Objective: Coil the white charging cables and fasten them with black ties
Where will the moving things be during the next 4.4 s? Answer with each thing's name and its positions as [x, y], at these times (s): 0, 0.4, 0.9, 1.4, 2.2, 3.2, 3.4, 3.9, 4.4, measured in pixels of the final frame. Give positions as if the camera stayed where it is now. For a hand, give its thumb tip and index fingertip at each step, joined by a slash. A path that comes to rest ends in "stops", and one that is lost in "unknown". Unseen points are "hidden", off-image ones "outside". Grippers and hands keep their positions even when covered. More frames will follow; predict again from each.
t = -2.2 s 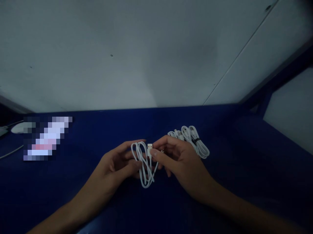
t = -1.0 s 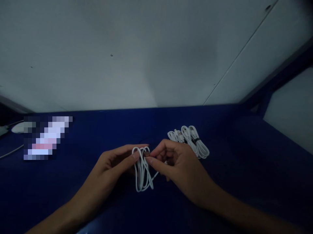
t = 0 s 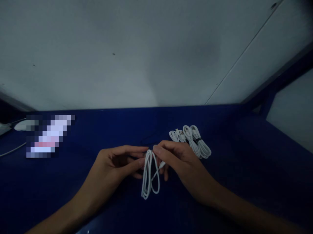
white USB charging cable: [150, 173] [151, 169] [152, 169] [155, 162] [156, 160] [149, 156] [147, 156] [152, 160] [154, 165]
left hand: [150, 159]/[151, 147] [144, 154]/[145, 147] [144, 150]/[143, 139] [151, 160]/[152, 154] [153, 166]/[151, 153] [138, 159]/[149, 162] [135, 150]/[143, 155] [141, 153]/[150, 147] [137, 147]/[148, 162]
right hand: [150, 149]/[153, 167] [149, 158]/[155, 163] [149, 153]/[154, 161] [153, 150]/[158, 158] [152, 149]/[156, 156] [152, 153]/[150, 145] [151, 152]/[151, 145] [153, 147]/[150, 142] [152, 148]/[152, 144]

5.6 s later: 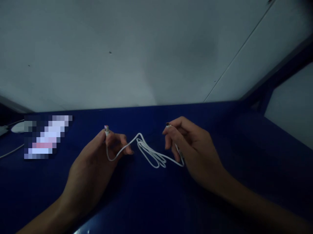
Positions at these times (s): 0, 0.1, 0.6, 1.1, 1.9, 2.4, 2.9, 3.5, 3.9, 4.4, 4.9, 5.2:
white USB charging cable: [148, 151] [147, 151] [146, 162] [150, 155] [146, 155] [144, 157] [149, 155] [151, 155] [147, 158] [143, 161] [137, 159] [137, 157]
right hand: [167, 126]/[164, 137] [164, 130]/[163, 145] [162, 128]/[164, 152] [165, 124]/[165, 147] [166, 126]/[162, 142] [155, 139]/[158, 156] [161, 131]/[162, 146] [163, 131]/[166, 146] [157, 136]/[156, 152] [159, 138]/[157, 152] [153, 138]/[144, 156] [146, 152]/[143, 148]

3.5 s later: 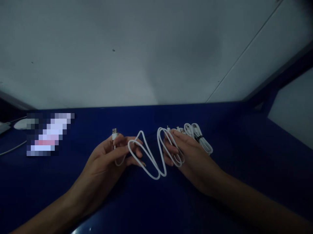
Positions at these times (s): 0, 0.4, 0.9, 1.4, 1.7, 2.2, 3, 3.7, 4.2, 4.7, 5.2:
white USB charging cable: [153, 154] [149, 157] [145, 160] [138, 158] [139, 156] [139, 156] [139, 156] [137, 160] [137, 152] [144, 151] [147, 153]
left hand: [136, 144]/[133, 144] [145, 154]/[144, 147] [137, 150]/[143, 149] [141, 148]/[138, 152] [142, 152]/[135, 150] [144, 153]/[133, 152] [144, 158]/[121, 156] [138, 146]/[124, 154] [139, 143]/[130, 147] [139, 142]/[134, 144] [146, 151]/[140, 145]
right hand: [165, 130]/[168, 146] [159, 136]/[158, 151] [161, 137]/[159, 151] [156, 138]/[146, 155] [148, 151]/[144, 147] [155, 139]/[152, 150] [158, 140]/[154, 154] [162, 141]/[151, 160] [164, 138]/[159, 157] [176, 126]/[165, 138] [159, 137]/[161, 160]

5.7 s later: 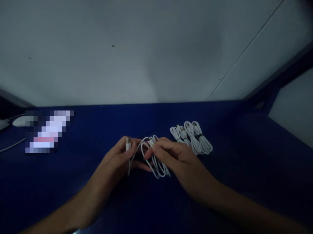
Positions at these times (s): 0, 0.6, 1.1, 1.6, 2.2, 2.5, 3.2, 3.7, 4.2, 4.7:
white USB charging cable: [152, 156] [157, 157] [156, 161] [158, 165] [157, 163] [155, 165] [152, 170] [154, 169] stops
left hand: [136, 145]/[145, 150] [150, 156]/[150, 150] [148, 155]/[144, 158] [148, 159]/[144, 157] [149, 155]/[149, 147] [148, 158]/[149, 156] [149, 157]/[149, 160] [150, 155]/[153, 151] stops
right hand: [151, 144]/[144, 161] [156, 137]/[152, 155] [152, 143]/[150, 165] [150, 144]/[152, 168] [152, 144]/[150, 162] [150, 147]/[148, 169] [147, 152]/[153, 181] [148, 150]/[155, 177] [151, 148]/[156, 176] [150, 149]/[157, 177]

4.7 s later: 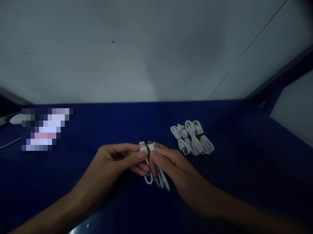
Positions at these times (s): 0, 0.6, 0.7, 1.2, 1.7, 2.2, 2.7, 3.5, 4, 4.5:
white USB charging cable: [156, 167] [156, 166] [156, 166] [156, 166] [156, 166] [156, 166] [155, 166] [156, 165] [161, 162] [161, 164]
left hand: [149, 152]/[152, 150] [150, 152]/[152, 150] [150, 152]/[152, 150] [150, 153]/[152, 151] [150, 151]/[153, 150] [150, 152]/[153, 151] [149, 151]/[153, 151] [146, 149]/[146, 155] [144, 148]/[144, 173] [147, 156]/[148, 161]
right hand: [150, 148]/[157, 176] [151, 148]/[157, 175] [151, 148]/[156, 175] [151, 148]/[156, 175] [151, 146]/[155, 174] [150, 146]/[155, 173] [150, 147]/[154, 174] [151, 143]/[153, 173] [143, 156]/[149, 170] [148, 154]/[157, 174]

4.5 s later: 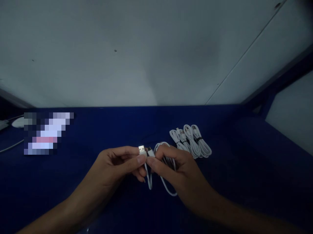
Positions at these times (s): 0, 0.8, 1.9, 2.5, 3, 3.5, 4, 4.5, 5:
left hand: [146, 160]/[147, 165] [149, 163]/[148, 168] [150, 163]/[147, 171] [151, 163]/[150, 167] [150, 163]/[147, 173] [149, 162]/[144, 176] [149, 162]/[146, 172] [151, 162]/[148, 172] [151, 156]/[149, 169]
right hand: [148, 158]/[156, 177] [148, 157]/[159, 177] [149, 159]/[164, 177] [150, 160]/[162, 176] [150, 160]/[163, 177] [149, 158]/[163, 176] [149, 158]/[164, 177] [150, 160]/[163, 176] [151, 158]/[161, 175]

